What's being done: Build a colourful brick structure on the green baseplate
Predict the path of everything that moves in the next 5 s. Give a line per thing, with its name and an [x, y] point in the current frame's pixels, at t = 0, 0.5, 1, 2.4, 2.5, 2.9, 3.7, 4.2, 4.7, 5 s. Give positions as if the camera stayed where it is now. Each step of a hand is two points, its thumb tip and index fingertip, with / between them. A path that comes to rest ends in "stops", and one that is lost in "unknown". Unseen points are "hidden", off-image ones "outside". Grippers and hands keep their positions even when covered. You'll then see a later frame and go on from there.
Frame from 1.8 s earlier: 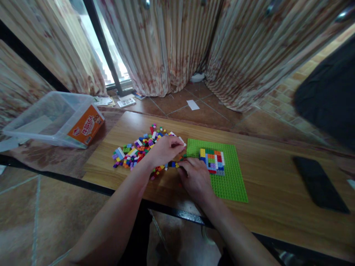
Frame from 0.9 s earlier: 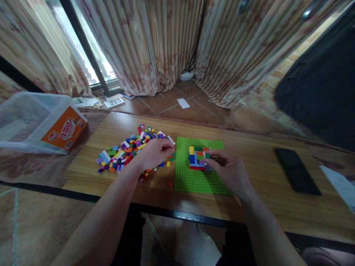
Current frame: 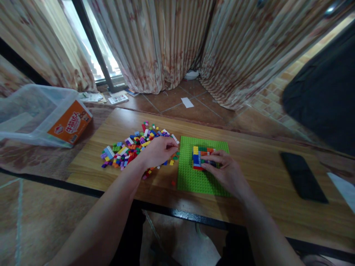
left hand: [177, 149]/[178, 153] [176, 149]/[179, 153] [176, 149]/[178, 153] [177, 149]/[177, 155] [176, 149]/[178, 154] [176, 150]/[178, 153] [176, 149]/[178, 154] [177, 149]/[178, 153] [185, 148]/[185, 151] [196, 155]/[197, 157]
right hand: [201, 163]/[200, 159] [202, 164]/[201, 157] [203, 163]/[202, 159] [202, 162]/[198, 162] [201, 162]/[197, 162] [201, 162]/[198, 162] [201, 162]/[197, 160] [209, 163]/[199, 164] [207, 163]/[197, 165] [217, 158]/[210, 153]

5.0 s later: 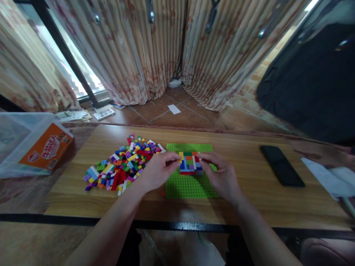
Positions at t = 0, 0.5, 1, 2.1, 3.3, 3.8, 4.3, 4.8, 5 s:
small yellow brick: hidden [192, 168] [206, 160] [201, 168] [204, 166] stops
left hand: [181, 163]/[183, 164] [193, 170]/[194, 162] [182, 162]/[180, 156] [184, 167]/[182, 159] [145, 151]/[153, 148] [158, 161]/[163, 159] [160, 170]/[166, 166] [160, 169]/[164, 171] [159, 168]/[163, 168]
right hand: [201, 162]/[195, 158] [193, 170]/[187, 170] [210, 161]/[205, 161] [200, 168]/[202, 170] [209, 156]/[210, 162] [206, 156]/[206, 160] stops

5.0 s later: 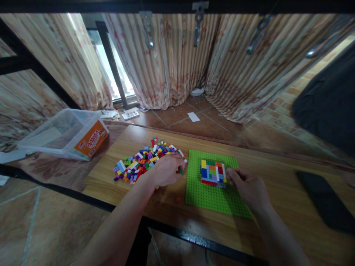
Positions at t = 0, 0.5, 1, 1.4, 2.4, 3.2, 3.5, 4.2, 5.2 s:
small red brick: hidden hidden hidden [145, 152] [204, 167] [236, 163] [225, 176] [221, 178] [222, 179]
left hand: [178, 173]/[182, 174] [152, 155]/[156, 153] [145, 161]/[154, 158] [150, 160]/[150, 159] [204, 173]/[203, 169] [209, 171]/[205, 168] [206, 170]/[203, 167] stops
right hand: [227, 170]/[225, 175] [227, 171]/[226, 173] [226, 171]/[226, 173] [227, 169]/[223, 173] [206, 174]/[203, 166] [236, 165]/[235, 164] [229, 178]/[224, 178] [224, 180]/[218, 180] [230, 171]/[229, 171]

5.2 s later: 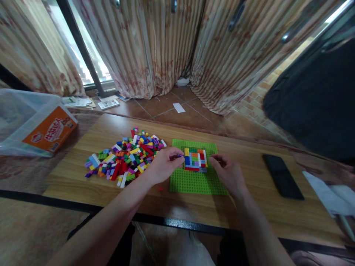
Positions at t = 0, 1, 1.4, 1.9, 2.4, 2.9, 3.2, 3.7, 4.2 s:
small light purple brick: [183, 157] [185, 160] [186, 162] [190, 162] [165, 173] hidden hidden hidden hidden
lime green brick: [130, 177] [130, 177] [130, 177] [130, 177] [130, 177] [130, 177] [132, 176] [206, 156] [204, 168]
left hand: [185, 160]/[185, 158] [185, 159]/[189, 157] [188, 160]/[190, 158] [189, 164]/[192, 162] [133, 126]/[135, 126] [128, 124]/[131, 124] [131, 126]/[133, 123] [176, 152]/[178, 152] [186, 164]/[190, 164]
right hand: [210, 158]/[210, 159] [213, 154]/[210, 157] [206, 160]/[201, 157] [193, 169]/[191, 165] [166, 176]/[163, 174] [134, 184]/[128, 175] [133, 178]/[129, 177] [209, 157]/[204, 152] [206, 167]/[205, 168]

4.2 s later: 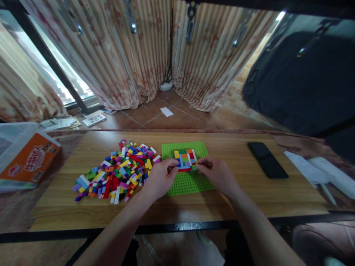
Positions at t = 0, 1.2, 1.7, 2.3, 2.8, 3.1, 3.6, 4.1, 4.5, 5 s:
small yellow square brick: [150, 175] [150, 175] [150, 175] [150, 175] [150, 175] [150, 175] [150, 175] [150, 175] [149, 177] [167, 169]
left hand: [177, 167]/[181, 166] [180, 171]/[182, 168] [180, 171]/[182, 168] [152, 151]/[156, 152] [124, 142]/[130, 143] [123, 142]/[129, 144] [125, 143]/[131, 144] [126, 144]/[132, 145] stops
right hand: [196, 166]/[196, 167] [192, 164]/[198, 168] [196, 158]/[201, 167] [189, 161]/[190, 170] [154, 190]/[152, 187] [145, 186]/[145, 178] [152, 183]/[149, 174] [152, 177]/[150, 171] [151, 179]/[147, 176] [152, 178]/[146, 176]

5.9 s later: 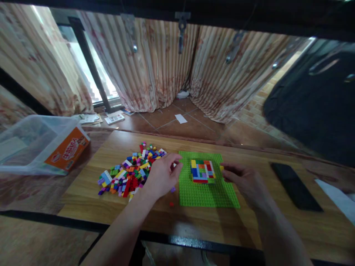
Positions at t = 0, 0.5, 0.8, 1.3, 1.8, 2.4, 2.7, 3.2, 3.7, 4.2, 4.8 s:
green baseplate with brick structure: [205, 177] [205, 177] [205, 177] [205, 177] [205, 177] [218, 186] [218, 189] [218, 185] [219, 178] [213, 186] [213, 186]
small yellow square brick: [222, 168] [216, 179] [215, 181] [215, 181] [216, 180] hidden hidden hidden hidden hidden hidden
left hand: [180, 164]/[184, 163] [196, 181]/[200, 169] [195, 181]/[200, 170] [194, 181]/[199, 171] [195, 181]/[200, 172] [223, 217]/[231, 207] [230, 230]/[234, 226] [234, 244]/[230, 240] [221, 208]/[221, 209] [168, 160]/[176, 155] [97, 142]/[101, 137]
right hand: [220, 171]/[218, 166] [217, 183]/[213, 176] [215, 182]/[213, 174] [212, 176]/[213, 175] [215, 174]/[213, 180] [221, 167]/[217, 171] [210, 170]/[212, 165] [204, 182]/[207, 166] [217, 185]/[208, 177] [168, 200]/[172, 174] [149, 185]/[155, 164]

